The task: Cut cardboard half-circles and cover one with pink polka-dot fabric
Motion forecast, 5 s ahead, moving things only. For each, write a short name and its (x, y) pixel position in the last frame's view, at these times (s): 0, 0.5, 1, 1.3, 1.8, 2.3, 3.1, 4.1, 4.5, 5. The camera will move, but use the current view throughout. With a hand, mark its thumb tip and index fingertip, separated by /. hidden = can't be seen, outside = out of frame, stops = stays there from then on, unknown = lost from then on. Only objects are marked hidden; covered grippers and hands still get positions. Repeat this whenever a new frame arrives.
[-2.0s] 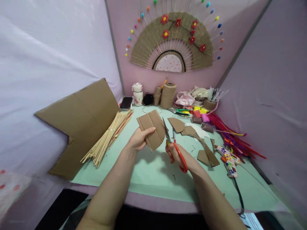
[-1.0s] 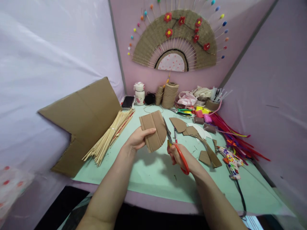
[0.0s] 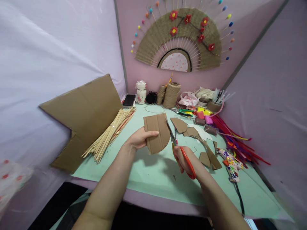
red and yellow handled scissors: (177, 147) (180, 150) (180, 151) (182, 152) (180, 154) (181, 154) (181, 156) (183, 158) stops
brown cardboard half-circle: (157, 133) (160, 137) (161, 138) (161, 139) (161, 142) (162, 144) (163, 147) (164, 152) stops
left hand: (160, 133)/(161, 127) (163, 138)/(165, 131) (163, 139)/(166, 133) (163, 141)/(166, 134) (169, 136)/(167, 131) (169, 138)/(168, 133) (172, 141)/(171, 137) (174, 142)/(172, 141) stops
right hand: (173, 144)/(179, 160) (179, 150)/(177, 159) (176, 148)/(184, 166) (177, 150)/(186, 167) (177, 155)/(181, 165) (177, 154)/(184, 169) (180, 156)/(181, 169) (183, 159)/(183, 170) (180, 159)/(187, 173) (180, 160)/(189, 172)

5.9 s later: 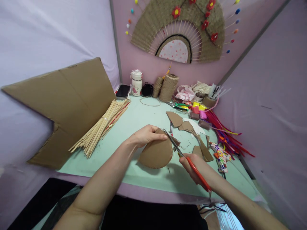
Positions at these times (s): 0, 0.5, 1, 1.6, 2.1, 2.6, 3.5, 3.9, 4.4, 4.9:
red and yellow handled scissors: (182, 155) (183, 153) (185, 154) (184, 151) (188, 138) (181, 124) (179, 120) (173, 123) (178, 123) (170, 126)
brown cardboard half-circle: (156, 149) (159, 151) (159, 153) (165, 151) (164, 146) (158, 127) (159, 127) (152, 116) (154, 114) (147, 118)
left hand: (169, 138)/(163, 139) (170, 143)/(170, 143) (171, 143)/(169, 143) (175, 144)/(177, 143) (169, 132)/(168, 134) (149, 114)/(152, 116) (147, 117)/(148, 116) (139, 115)/(140, 113) (140, 115)/(142, 112) (149, 114)/(146, 111)
right hand: (176, 157)/(187, 168) (177, 163)/(186, 163) (177, 156)/(191, 165) (175, 159)/(187, 159) (179, 141)/(188, 153) (167, 128)/(174, 129) (168, 119)/(173, 123) (160, 128)/(169, 126) (165, 126)/(172, 125) (161, 129)/(166, 131)

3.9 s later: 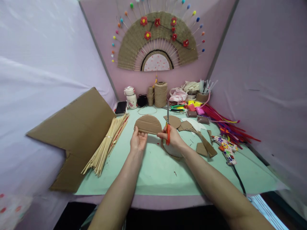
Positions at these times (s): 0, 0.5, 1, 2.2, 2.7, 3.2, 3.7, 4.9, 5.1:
red and yellow handled scissors: (168, 127) (172, 126) (166, 130) (163, 137) stops
brown cardboard half-circle: (148, 125) (150, 123) (143, 129) (142, 132) (142, 132) (142, 132) (144, 133) stops
left hand: (137, 126)/(138, 124) (137, 126)/(139, 123) (144, 125)/(141, 122) (142, 128)/(141, 122) (142, 129)/(141, 123) (143, 129)/(142, 123) (145, 131)/(145, 126) stops
right hand: (157, 134)/(165, 131) (161, 131)/(168, 129) (158, 135)/(163, 136) (157, 146)/(164, 143) (159, 145)/(165, 146) (161, 146)/(166, 143) (159, 147)/(167, 143) (159, 144)/(165, 145) (160, 145)/(166, 145)

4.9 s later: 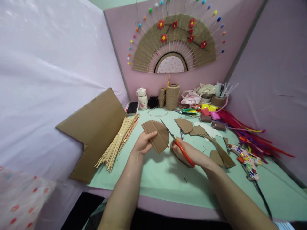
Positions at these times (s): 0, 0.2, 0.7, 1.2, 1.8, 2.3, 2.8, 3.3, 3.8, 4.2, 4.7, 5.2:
red and yellow handled scissors: (175, 140) (176, 141) (178, 141) (178, 139) (178, 139) (195, 137) (188, 133) (179, 130) (166, 117) (173, 126) (179, 132) (184, 140)
brown cardboard half-circle: (156, 135) (157, 136) (157, 136) (157, 136) (158, 137) (165, 140) (170, 147) (166, 145) (163, 143) (159, 137) (161, 140) (168, 145)
left hand: (158, 132)/(158, 126) (159, 133)/(159, 127) (158, 134)/(159, 128) (159, 133)/(159, 127) (160, 133)/(160, 128) (167, 137)/(168, 127) (172, 146)/(175, 138) (169, 145)/(170, 136) (166, 141)/(166, 134) (151, 124)/(160, 126) (158, 129)/(160, 128) (167, 139)/(168, 137)
right hand: (170, 147)/(176, 149) (171, 148)/(177, 148) (173, 145)/(180, 149) (174, 147)/(178, 144) (171, 147)/(180, 147) (186, 143)/(191, 146) (178, 139)/(184, 143) (169, 135)/(175, 137) (156, 125)/(164, 125) (163, 135)/(172, 130) (170, 138)/(178, 136) (181, 157)/(190, 144)

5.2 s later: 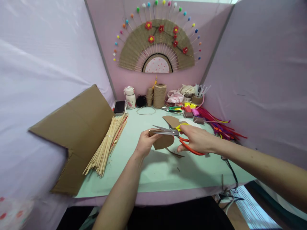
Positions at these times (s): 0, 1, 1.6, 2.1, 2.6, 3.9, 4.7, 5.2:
red and yellow handled scissors: (177, 133) (182, 138) (185, 131) (180, 135) (182, 138) (183, 130) (172, 117) (172, 125)
brown cardboard half-circle: (163, 139) (166, 145) (164, 143) (165, 146) (167, 149) (166, 145) (158, 130) (148, 122)
left hand: (162, 133)/(162, 132) (166, 137)/(165, 135) (162, 132)/(163, 131) (165, 136)/(167, 135) (167, 139)/(169, 138) (164, 134)/(167, 133) (156, 128)/(157, 127) (148, 124)/(148, 122)
right hand: (175, 148)/(181, 136) (181, 148)/(189, 142) (182, 140)/(189, 139) (180, 147)/(186, 137) (180, 147)/(189, 141) (176, 136)/(185, 138) (161, 125)/(169, 121) (160, 130)/(169, 128)

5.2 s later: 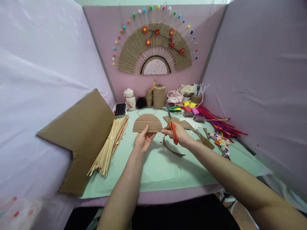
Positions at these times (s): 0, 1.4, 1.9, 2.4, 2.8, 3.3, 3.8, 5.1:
red and yellow handled scissors: (172, 125) (171, 118) (162, 129) (160, 122) (159, 118) (155, 120) stops
brown cardboard half-circle: (148, 123) (144, 122) (153, 137) (154, 135) (146, 130) (148, 130) (149, 130) (152, 135)
brown cardboard half-circle: hidden (171, 120) (155, 133) (154, 133) (148, 131) (149, 132) stops
left hand: (149, 125)/(148, 122) (139, 128)/(137, 127) (155, 133)/(157, 129) (153, 132)/(152, 129) (141, 136)/(143, 131) (142, 139)/(143, 135) (144, 137)/(142, 137) (146, 135)/(146, 129)
right hand: (160, 130)/(169, 128) (168, 121)/(175, 116) (167, 137)/(163, 128) unknown

